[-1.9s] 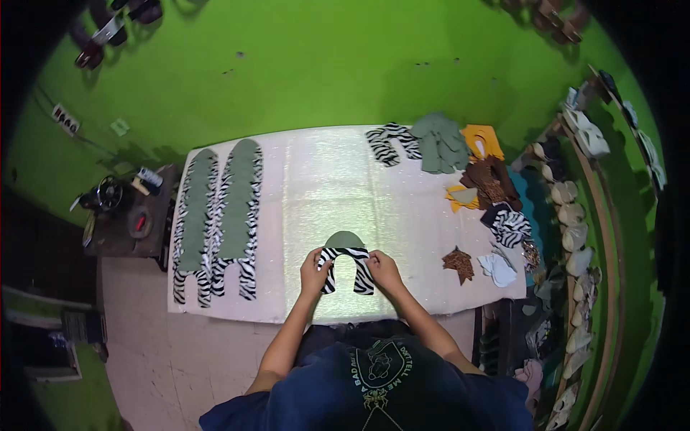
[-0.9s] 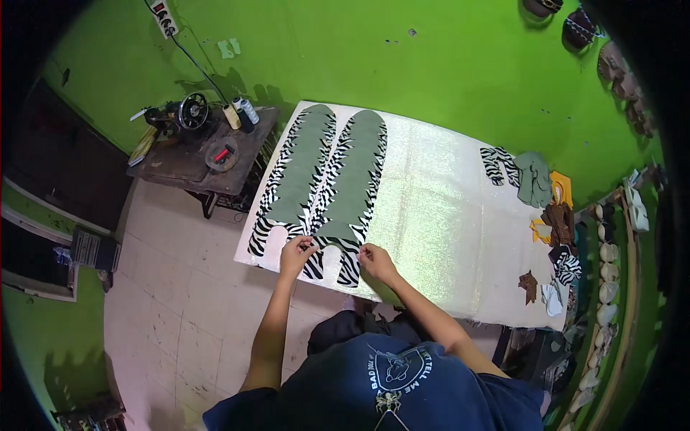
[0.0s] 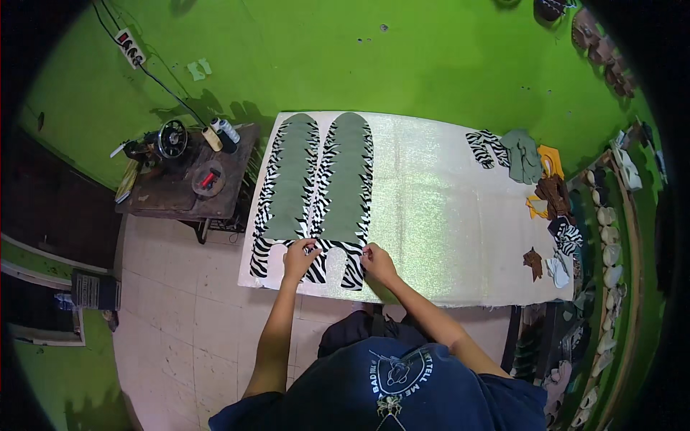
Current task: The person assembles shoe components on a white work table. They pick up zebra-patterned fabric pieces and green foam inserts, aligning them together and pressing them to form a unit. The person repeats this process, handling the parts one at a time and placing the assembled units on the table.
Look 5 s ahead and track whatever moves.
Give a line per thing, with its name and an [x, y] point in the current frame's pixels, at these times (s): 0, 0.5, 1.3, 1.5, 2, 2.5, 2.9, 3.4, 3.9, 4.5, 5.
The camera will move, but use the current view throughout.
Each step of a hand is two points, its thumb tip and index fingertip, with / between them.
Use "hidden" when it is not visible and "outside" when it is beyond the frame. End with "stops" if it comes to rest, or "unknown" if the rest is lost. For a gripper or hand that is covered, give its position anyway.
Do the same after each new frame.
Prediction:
left hand: [320, 251]/[313, 243] [320, 252]/[313, 242] [320, 253]/[318, 244] [320, 253]/[323, 247] [323, 259]/[324, 247] [327, 257]/[326, 247] [385, 254]/[387, 249] [450, 235]/[449, 232] [498, 177]/[496, 175] [517, 158]/[507, 153] [524, 161]/[528, 158]
right hand: [361, 256]/[365, 251] [361, 257]/[365, 251] [360, 258]/[366, 251] [361, 258]/[367, 250] [355, 270]/[354, 254] [356, 270]/[354, 259] [391, 264]/[390, 255] [467, 247]/[466, 242] [516, 210]/[514, 207] [521, 175]/[521, 171] [528, 168]/[527, 154]

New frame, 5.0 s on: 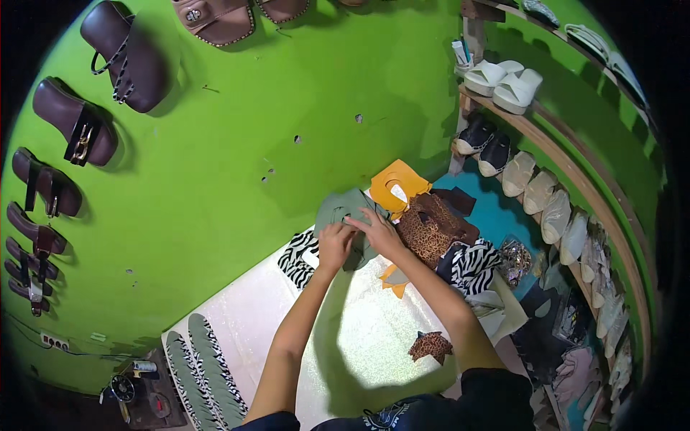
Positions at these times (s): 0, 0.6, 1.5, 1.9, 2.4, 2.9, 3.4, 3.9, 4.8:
green U-shaped shoe upper: [347, 220] [357, 313] [365, 339] [373, 348] stops
zebra-print toe cap: hidden hidden hidden hidden [469, 268] [469, 268] [470, 265] [471, 276] [367, 328]
left hand: [351, 236]/[353, 229] [338, 312]/[340, 306] [359, 361]/[355, 348] [409, 323]/[411, 310] [460, 270]/[456, 252] [463, 271]/[460, 250] [462, 272]/[464, 265] [461, 279]/[460, 276] [352, 339]/[350, 332]
right hand: [367, 231]/[353, 220] [372, 315]/[372, 308] [387, 351]/[379, 338] [422, 317]/[421, 305] [478, 263]/[475, 245] [478, 259]/[474, 245] [479, 266]/[479, 259] [482, 283]/[480, 276] [377, 331]/[376, 321]

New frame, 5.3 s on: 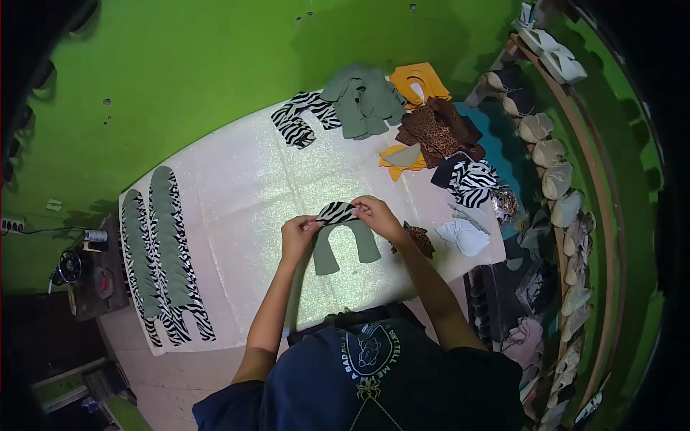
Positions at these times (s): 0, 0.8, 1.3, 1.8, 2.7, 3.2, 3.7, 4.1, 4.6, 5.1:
left hand: [320, 223]/[317, 218] [318, 222]/[314, 220] [318, 222]/[313, 220] [317, 221]/[312, 219] [333, 240]/[325, 221] stops
right hand: [353, 213]/[352, 205] [351, 212]/[351, 206] [352, 213]/[351, 206] [352, 214]/[353, 204] [336, 240]/[335, 222] [326, 236]/[326, 210] unknown

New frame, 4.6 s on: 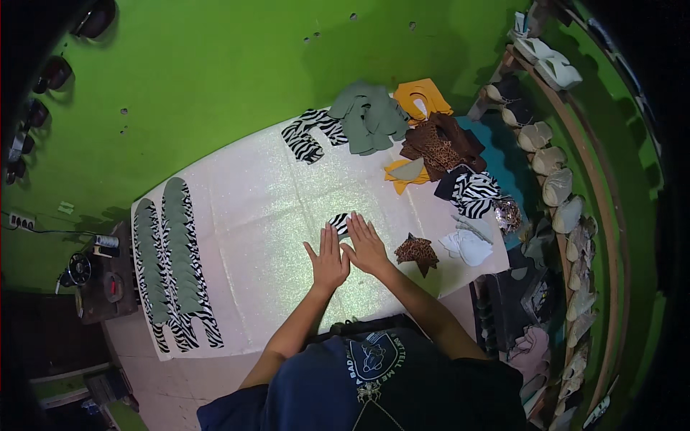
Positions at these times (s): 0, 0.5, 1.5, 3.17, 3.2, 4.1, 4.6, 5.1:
green U-shaped shoe upper: [344, 236] [344, 236] [341, 239] [218, 177] [219, 176] [213, 172] [205, 170] [207, 168]
zebra-print toe cap: [341, 223] [341, 223] [337, 228] [211, 167] [212, 166] [208, 163] stops
left hand: [343, 251]/[333, 228] [339, 250]/[332, 231] [316, 238]/[314, 237] [208, 181]/[209, 181] [208, 180]/[210, 181] [204, 177]/[205, 179] [210, 187]/[206, 182] [261, 211]/[260, 208]
right hand: [341, 246]/[350, 219] [349, 244]/[356, 223] [358, 229]/[363, 225] [237, 167]/[239, 163] [237, 166]/[239, 162] [231, 161]/[234, 156] [232, 173]/[234, 167] [273, 207]/[274, 202]

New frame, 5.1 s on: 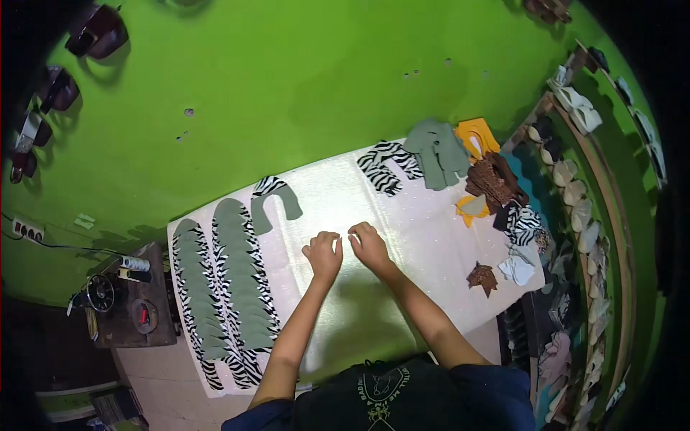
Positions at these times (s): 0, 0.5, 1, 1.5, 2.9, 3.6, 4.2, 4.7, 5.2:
green U-shaped shoe upper: hidden [431, 138] [431, 138] [433, 136] [435, 140] [446, 245] [429, 253] stops
left hand: [339, 240]/[337, 237] [399, 205]/[397, 203] [410, 154]/[414, 147] [409, 142]/[415, 127] [415, 146]/[421, 137] [425, 257]/[418, 253] [428, 286]/[419, 270] [468, 275]/[465, 263] [501, 245]/[500, 238]
right hand: [352, 237]/[351, 231] [430, 215]/[430, 209] [449, 182]/[450, 175] [434, 153]/[434, 145] [447, 149]/[448, 147] [461, 248]/[463, 239] [448, 287]/[451, 275] [480, 284]/[482, 275] [515, 254]/[516, 247]

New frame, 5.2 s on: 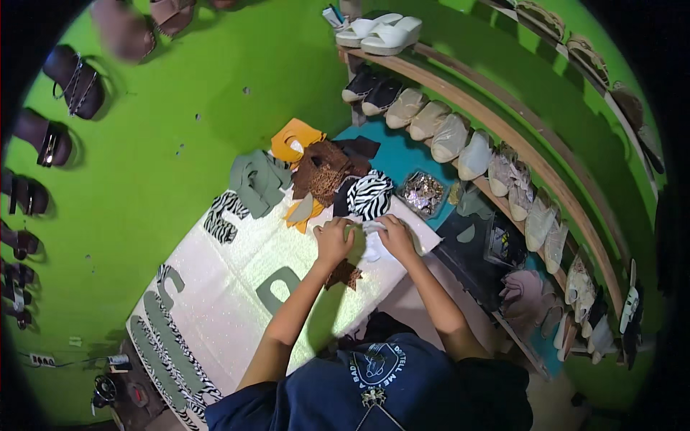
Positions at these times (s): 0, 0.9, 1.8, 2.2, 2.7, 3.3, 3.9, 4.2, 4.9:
zebra-print toe cap: [368, 194] [363, 188] [371, 203] [361, 214] [294, 278] [275, 274] stops
left hand: [353, 231]/[349, 224] [367, 206]/[355, 194] [370, 221]/[369, 214] [351, 224]/[349, 220] [284, 283]/[283, 278] [267, 279]/[265, 275] stops
right hand: [379, 230]/[377, 221] [372, 200]/[370, 190] [386, 214]/[387, 211] [371, 216]/[371, 213] [304, 273]/[302, 268] [283, 266]/[282, 262] stops

